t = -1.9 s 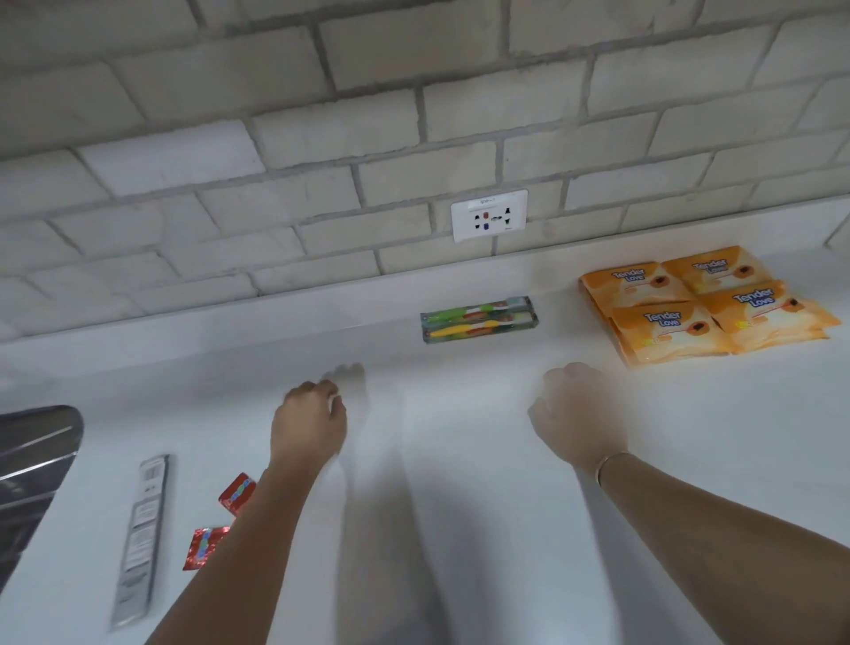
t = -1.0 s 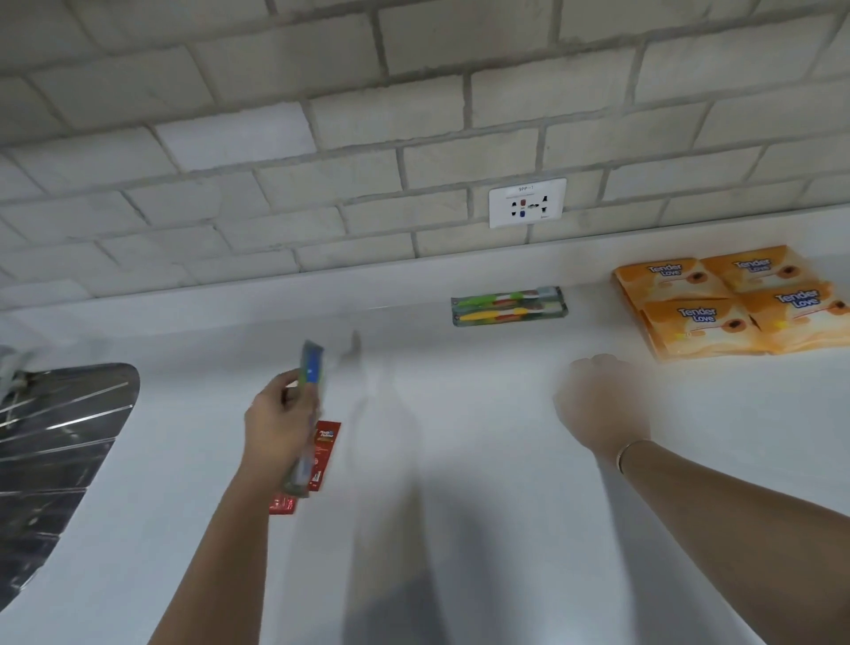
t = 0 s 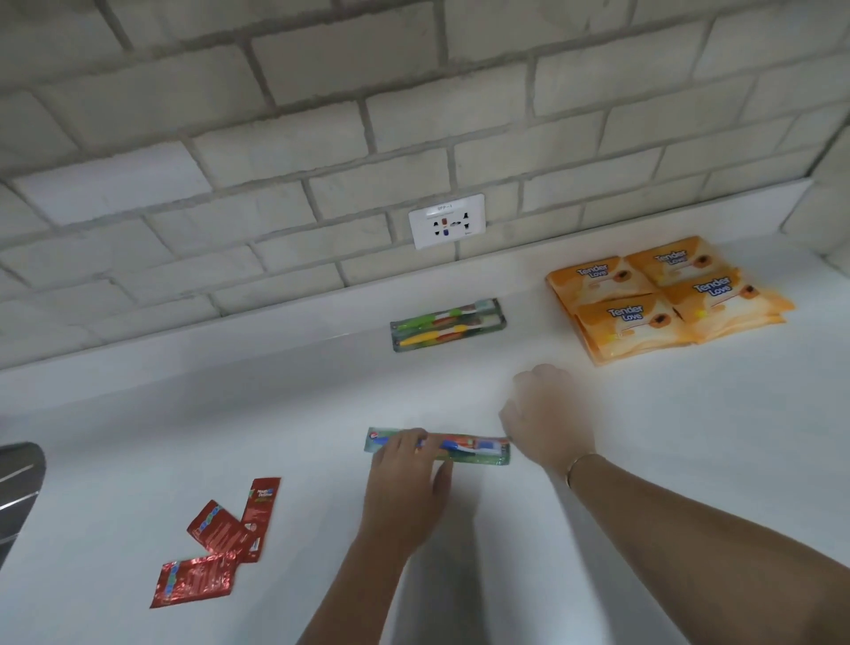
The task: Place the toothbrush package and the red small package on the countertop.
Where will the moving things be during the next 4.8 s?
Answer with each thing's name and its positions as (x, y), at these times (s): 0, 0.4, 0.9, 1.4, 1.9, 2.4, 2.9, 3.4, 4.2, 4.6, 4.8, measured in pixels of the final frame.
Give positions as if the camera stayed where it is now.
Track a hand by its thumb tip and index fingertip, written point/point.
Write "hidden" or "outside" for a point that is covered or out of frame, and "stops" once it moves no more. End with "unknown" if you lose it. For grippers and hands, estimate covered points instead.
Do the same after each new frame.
blue toothbrush package: (438, 446) (436, 406) (449, 354) (445, 346) (455, 342) (463, 343) (486, 336) (491, 333) (483, 337) stops
yellow toothbrush package: (450, 332) (450, 332) (450, 332) (450, 332) (450, 332) (456, 323) (481, 317) (487, 315) (480, 320) stops
green toothbrush package: (446, 317) (446, 317) (446, 317) (446, 317) (446, 317) (451, 309) (477, 302) (483, 299) (475, 305) stops
small red sachet: (259, 516) (259, 516) (259, 516) (259, 516) (259, 516) (259, 516) (259, 516) (259, 516) (269, 495) (269, 479) (278, 456)
left hand: (442, 464)/(438, 444) (425, 431)/(432, 409) (436, 356)/(441, 355) (442, 345)/(437, 322) (462, 341)/(459, 316) (469, 339)/(459, 314) (495, 330)/(489, 306) (499, 324)/(492, 297) (279, 518)/(263, 507) (267, 521)/(266, 527) (258, 465)/(266, 478)
right hand: (513, 405)/(520, 393) (518, 390)/(518, 389) (517, 389)/(521, 388) (513, 391)/(520, 389) (511, 391)/(521, 387) (510, 391)/(521, 387) (507, 390)/(520, 388) (513, 392)/(526, 386) (471, 422)/(494, 403) stops

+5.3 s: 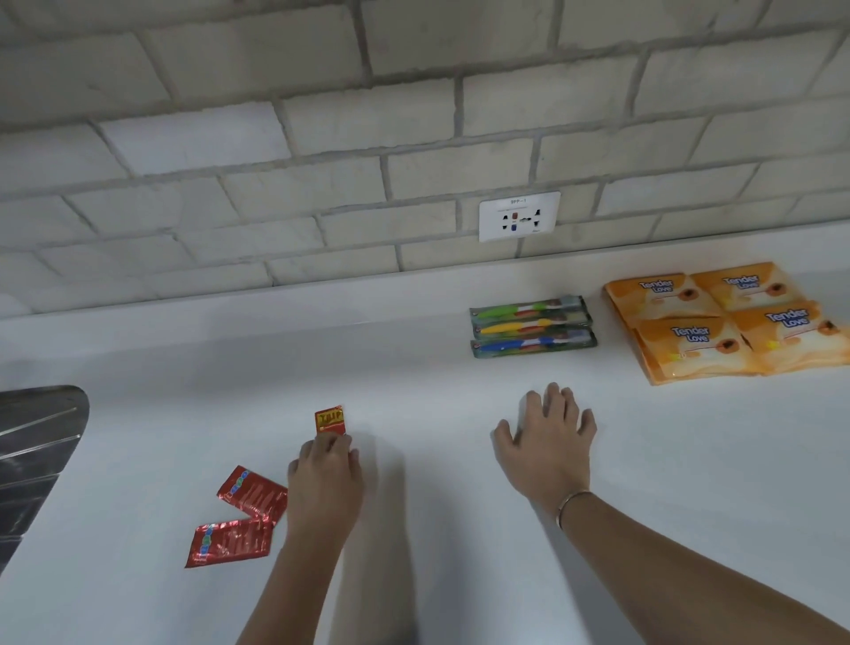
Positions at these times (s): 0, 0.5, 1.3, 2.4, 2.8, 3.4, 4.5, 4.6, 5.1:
small red sachet: (331, 428) (327, 338) (358, 338) stops
small red sachet: (254, 493) (254, 493) (254, 493) (406, 474) (412, 457) (381, 427) (380, 334) stops
left hand: (343, 459)/(342, 448) (329, 376)/(335, 358) (360, 377)/(356, 360) (411, 505)/(392, 481) (409, 466)/(399, 463) (429, 475)/(414, 460) (411, 364)/(385, 345) (409, 362)/(379, 344) (408, 387)/(395, 365)

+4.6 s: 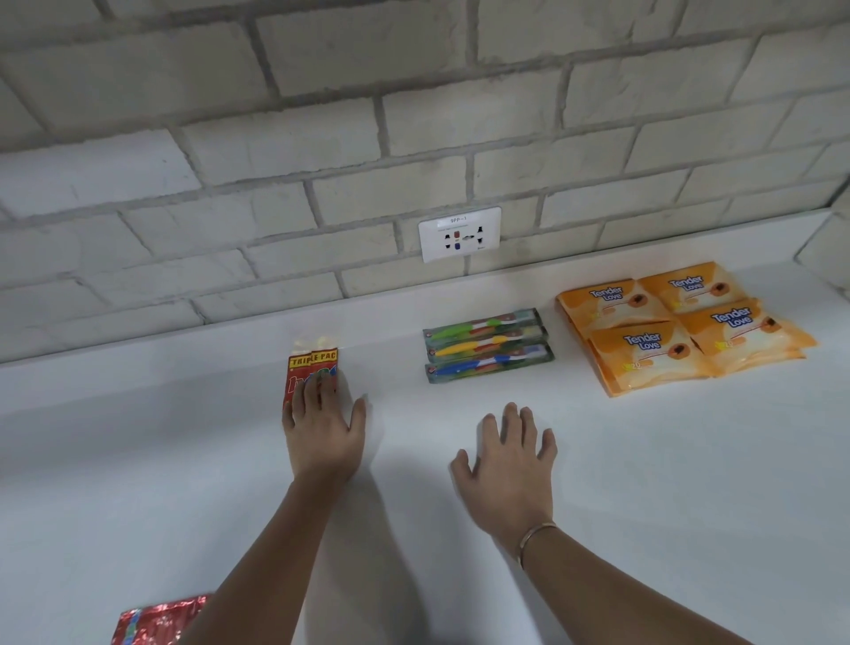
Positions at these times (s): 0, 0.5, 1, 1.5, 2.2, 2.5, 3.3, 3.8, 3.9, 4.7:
small red sachet: (297, 378) (297, 378) (297, 378) (297, 378) (297, 378) (297, 378) (297, 378) (300, 381) (307, 380) (317, 380)
small red sachet: (324, 371) (329, 375) (321, 382) (321, 382) (321, 382) (321, 382) (326, 373) (327, 371) (339, 371) (349, 372)
small red sachet: (159, 624) (159, 624) (199, 612) (240, 600) (373, 476) (376, 434) (354, 370) (355, 369) (365, 367) (374, 366)
left hand: (358, 400)/(326, 381) (358, 427)/(344, 404) (177, 609)/(190, 581) (213, 630)/(220, 599) (343, 509)/(353, 495) (380, 457)/(379, 439) (357, 392)/(348, 378) (367, 393)/(351, 365) (375, 393)/(358, 363) (462, 407)/(458, 366)

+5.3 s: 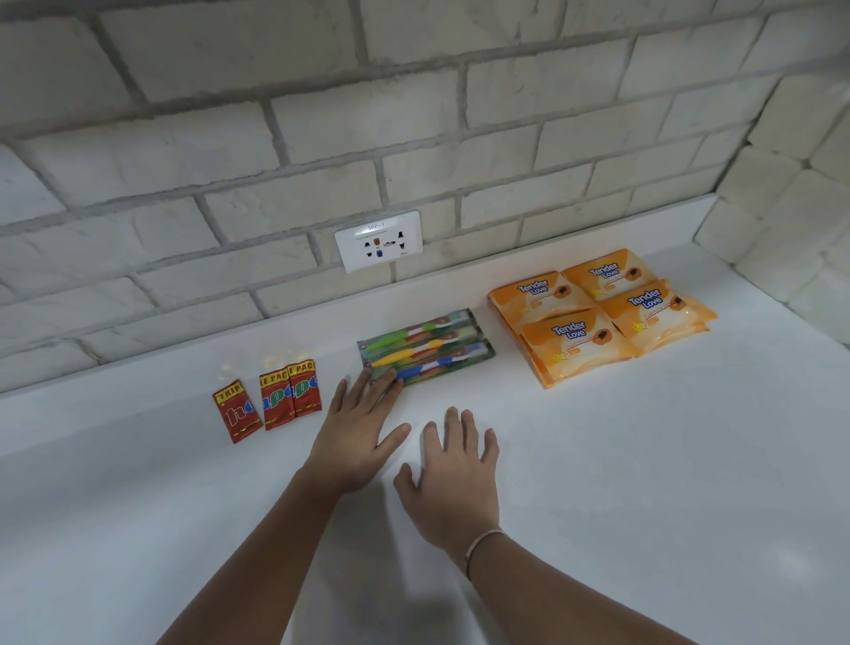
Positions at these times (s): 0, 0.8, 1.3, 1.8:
left hand: (406, 421)/(397, 374) (279, 413)/(246, 415) (288, 418)/(258, 410) (294, 422)/(273, 404)

